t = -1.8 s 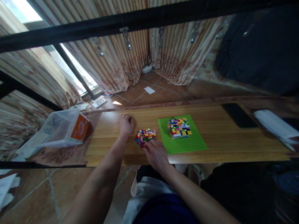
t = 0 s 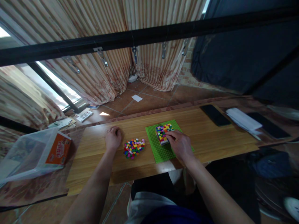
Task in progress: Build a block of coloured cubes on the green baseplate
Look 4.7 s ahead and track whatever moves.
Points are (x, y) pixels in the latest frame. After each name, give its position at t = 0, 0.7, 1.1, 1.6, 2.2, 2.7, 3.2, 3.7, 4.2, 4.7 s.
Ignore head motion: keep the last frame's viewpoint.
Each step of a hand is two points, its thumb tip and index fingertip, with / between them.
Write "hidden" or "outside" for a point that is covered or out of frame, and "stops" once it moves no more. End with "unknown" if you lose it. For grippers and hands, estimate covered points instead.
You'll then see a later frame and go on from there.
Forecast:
small dark cube: hidden hidden hidden hidden hidden hidden (144, 150) (144, 151) (164, 141) (169, 133)
right hand: (167, 135)/(164, 136) (168, 133)/(166, 133) (168, 133)/(167, 133) (167, 137)/(165, 136) (144, 151)/(139, 150) (147, 152)/(143, 152) (146, 151)/(143, 154) (147, 155)/(143, 155) (167, 143)/(162, 142) (172, 135)/(167, 133)

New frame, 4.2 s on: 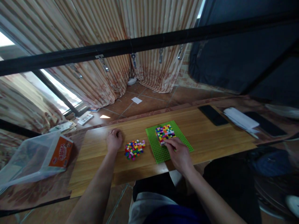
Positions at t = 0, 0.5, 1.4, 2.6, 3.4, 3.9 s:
small dark cube: (164, 141) (168, 134) (168, 133) hidden hidden hidden
right hand: (167, 143)/(162, 142) (172, 136)/(167, 134) (170, 134)/(167, 134) (176, 134)/(173, 133) (209, 116)/(222, 111) (204, 118)/(216, 113)

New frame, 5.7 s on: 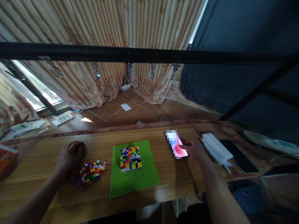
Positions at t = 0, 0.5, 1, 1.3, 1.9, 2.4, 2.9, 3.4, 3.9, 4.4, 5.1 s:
small blue cube: hidden hidden hidden hidden hidden hidden hidden hidden hidden (96, 179) (137, 192)
right hand: (179, 145)/(183, 146) (184, 137)/(185, 147) (183, 139)/(184, 145) (183, 141)/(185, 144) (176, 152)/(189, 142) (175, 155)/(187, 142) (183, 150)/(197, 140) (150, 146)/(149, 143) (101, 192)/(98, 192) (99, 182)/(95, 180) (138, 198)/(137, 192)

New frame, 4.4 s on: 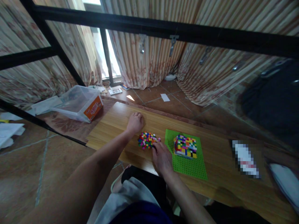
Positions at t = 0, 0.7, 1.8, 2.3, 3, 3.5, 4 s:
small blue cube: (152, 145) (190, 173) (187, 202) (199, 183) (191, 149) stops
right hand: (155, 148)/(151, 145) (192, 178)/(188, 173) (189, 206)/(184, 199) (204, 191)/(198, 185) (195, 151)/(191, 150) (193, 149)/(190, 148) (191, 150)/(192, 146)

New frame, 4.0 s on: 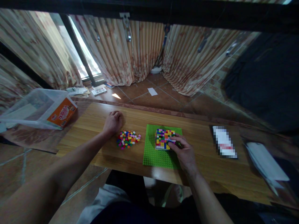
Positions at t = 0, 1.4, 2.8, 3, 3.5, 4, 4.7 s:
small magenta cube: hidden hidden hidden (122, 147) (172, 141) (170, 141) (173, 141)
right hand: (169, 143)/(171, 139) (171, 142)/(171, 138) (121, 149)/(120, 149) (123, 148)/(121, 149) (171, 142)/(171, 141) (172, 143)/(169, 141) (174, 143)/(173, 142)

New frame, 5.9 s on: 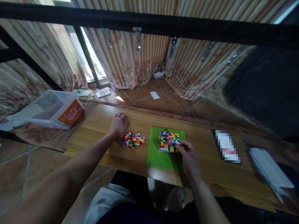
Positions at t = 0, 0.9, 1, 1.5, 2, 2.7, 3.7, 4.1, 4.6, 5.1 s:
small pink cube: hidden hidden hidden hidden hidden (140, 145) (179, 144) (178, 143) (181, 142) (181, 142)
right hand: (177, 144)/(178, 142) (127, 154)/(121, 149) (125, 149)/(120, 148) (131, 148)/(128, 148) (141, 148)/(139, 146) (142, 147)/(139, 143) (180, 145)/(179, 142) (179, 145)/(178, 138) (180, 144)/(182, 137) (179, 144)/(182, 139)

